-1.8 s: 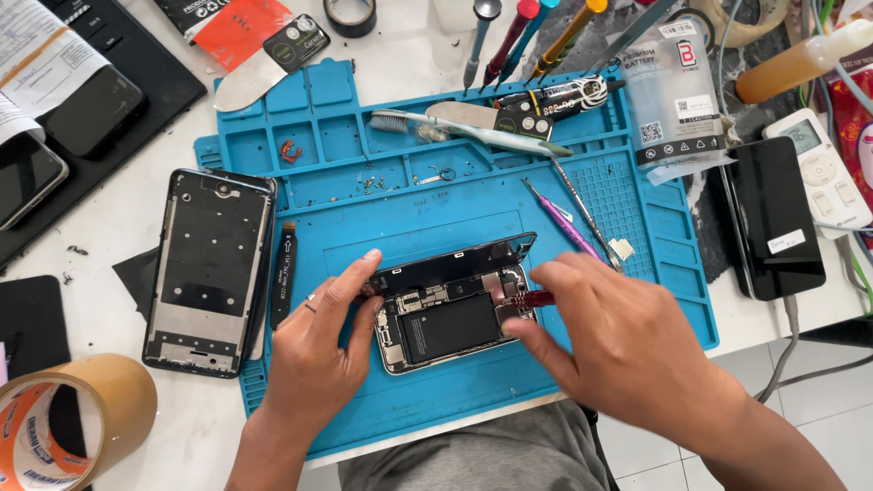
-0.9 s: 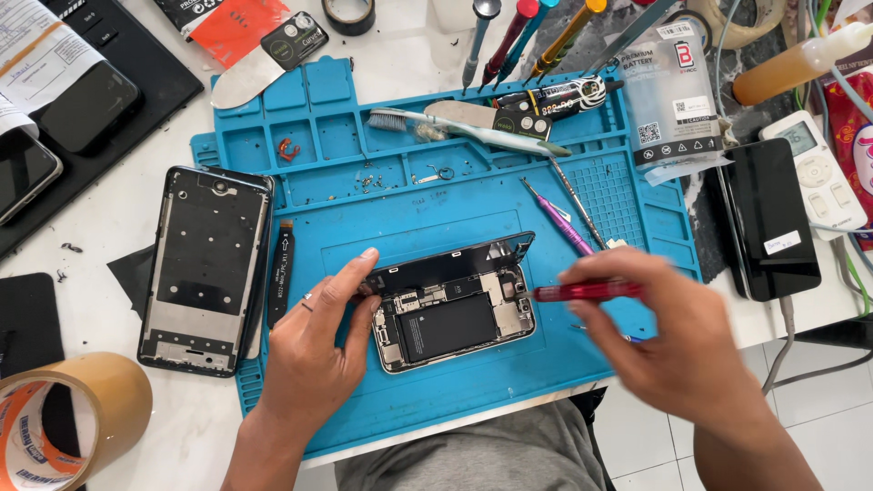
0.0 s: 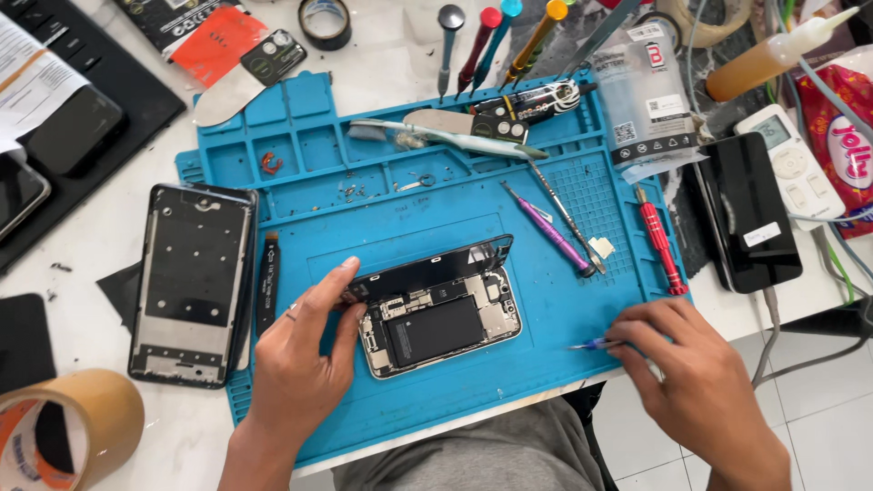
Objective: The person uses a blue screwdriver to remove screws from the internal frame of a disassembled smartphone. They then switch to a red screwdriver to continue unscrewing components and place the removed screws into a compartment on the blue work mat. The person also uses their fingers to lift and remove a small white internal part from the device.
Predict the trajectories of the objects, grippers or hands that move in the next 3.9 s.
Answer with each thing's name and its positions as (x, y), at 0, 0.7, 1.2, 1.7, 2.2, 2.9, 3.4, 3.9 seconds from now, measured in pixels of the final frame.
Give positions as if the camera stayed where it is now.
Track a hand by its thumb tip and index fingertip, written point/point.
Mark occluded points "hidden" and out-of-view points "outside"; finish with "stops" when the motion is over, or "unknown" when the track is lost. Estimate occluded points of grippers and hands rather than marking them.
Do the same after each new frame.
blue screwdriver: (610, 342) (570, 284) (538, 290) (536, 292) hidden hidden (534, 295) (561, 316)
right hand: (613, 343)/(611, 333) (550, 304)/(619, 262) (520, 306)/(566, 284) (518, 308)/(566, 288) (476, 301)/(514, 299) (502, 313)/(489, 295) (526, 306)/(529, 293) (571, 324)/(576, 304)

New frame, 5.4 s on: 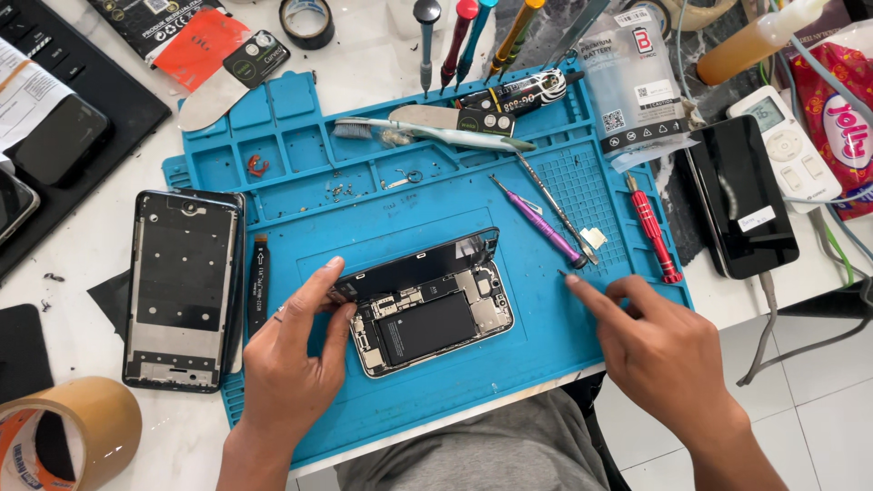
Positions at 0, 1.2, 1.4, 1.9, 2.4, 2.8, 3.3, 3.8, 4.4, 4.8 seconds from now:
blue screwdriver: (584, 286) (621, 282) stops
opened smartphone with hinged screen: (427, 307) (423, 307) (422, 310) (415, 311) (414, 311) (409, 314) (410, 314) (414, 315) (425, 307) (427, 301)
right hand: (611, 300)/(570, 279) (609, 272)/(613, 266) (495, 302)/(501, 299) (460, 290)/(461, 294) (467, 278)/(479, 314) (468, 280)/(482, 315) (465, 283)/(480, 312) (472, 284)/(481, 306) (505, 249)/(506, 222) (609, 267)/(619, 265)

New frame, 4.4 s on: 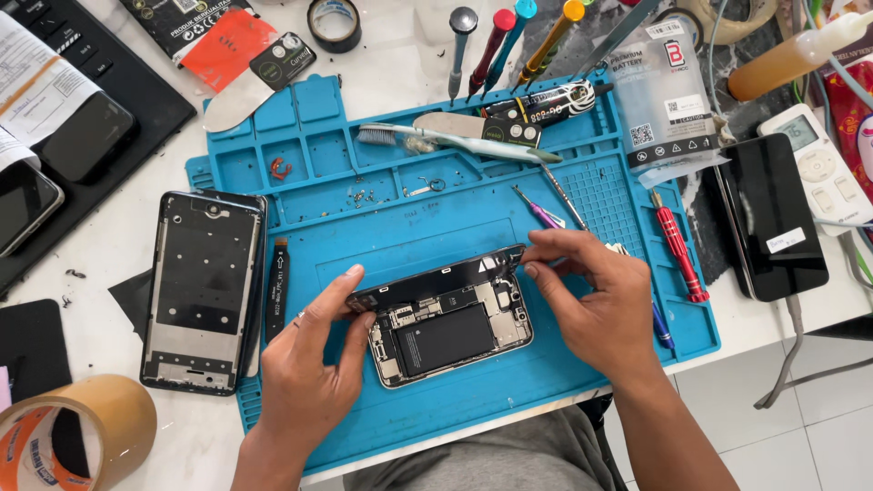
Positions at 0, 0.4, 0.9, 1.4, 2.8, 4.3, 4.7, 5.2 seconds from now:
red screwdriver: (677, 247) (677, 247) (677, 247) (729, 264) (549, 273) hidden hidden (687, 296)
right hand: (530, 264)/(533, 237) (635, 286)/(645, 285) (660, 313)/(675, 303) (756, 286)/(788, 275) (559, 281)/(570, 275) (517, 305)/(523, 292) (532, 285)/(535, 290) (656, 315)/(692, 303)

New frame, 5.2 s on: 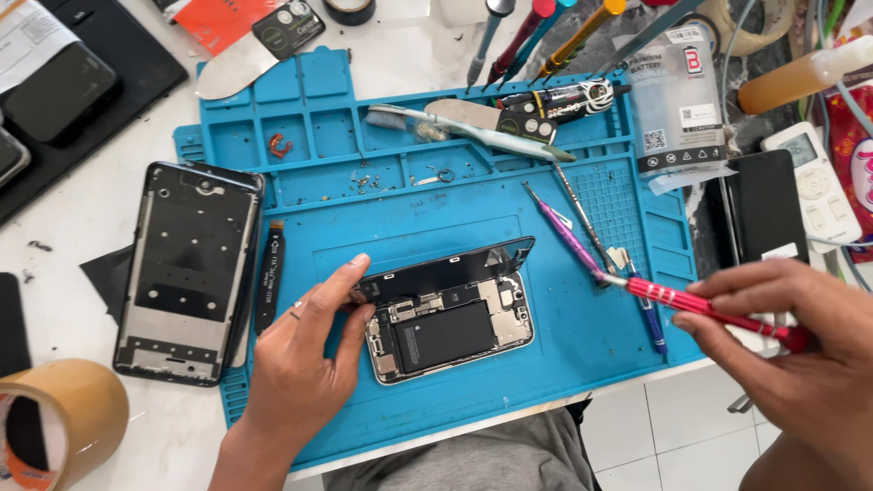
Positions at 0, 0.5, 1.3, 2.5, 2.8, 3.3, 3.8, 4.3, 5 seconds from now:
red screwdriver: (703, 307) (683, 321) (660, 337) (678, 276) stops
right hand: (669, 323)/(707, 313) (646, 351)/(608, 308) (672, 347)/(651, 284) (505, 307)/(503, 313) (497, 309)/(502, 289) (493, 314)/(516, 282) (499, 313)/(508, 275) (497, 316)/(512, 289) (511, 304)/(505, 314)

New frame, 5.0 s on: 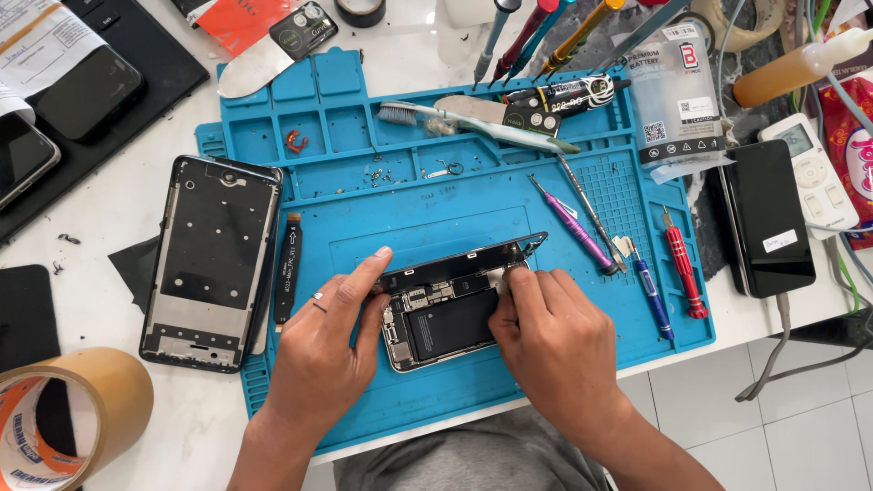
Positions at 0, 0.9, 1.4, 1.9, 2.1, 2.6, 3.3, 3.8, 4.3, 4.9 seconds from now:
right hand: (522, 288)/(517, 297) (516, 308)/(504, 296) (518, 305)/(513, 285) (523, 302)/(520, 290) (526, 304)/(522, 295) (521, 299)/(510, 293) (531, 299)/(512, 288) (516, 301)/(516, 283) (522, 293)/(515, 274) (516, 304)/(507, 285)

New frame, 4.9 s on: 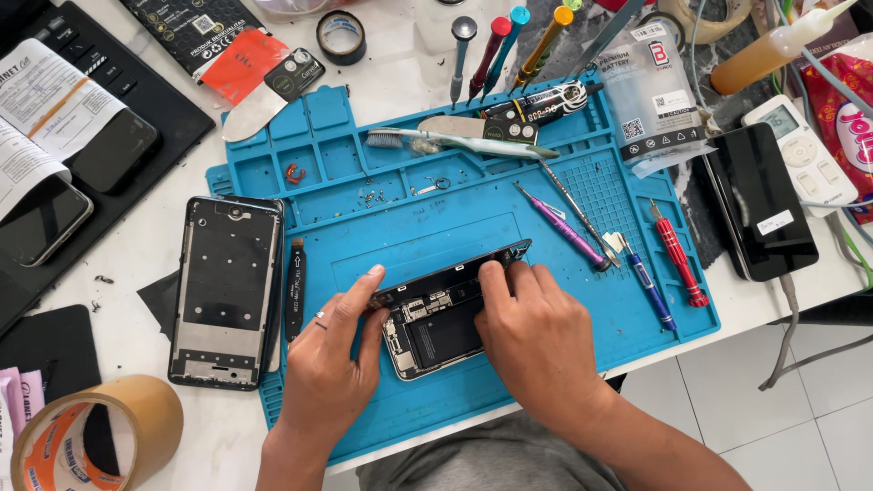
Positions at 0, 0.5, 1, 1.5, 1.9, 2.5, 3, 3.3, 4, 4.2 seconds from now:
right hand: (508, 305)/(497, 287) (505, 304)/(501, 284) (508, 301)/(490, 296) (500, 295)/(513, 296) (508, 289)/(506, 293) (510, 294)/(504, 262) (530, 304)/(543, 272) (592, 283)/(575, 265) (560, 285)/(554, 261) (566, 292)/(554, 270)

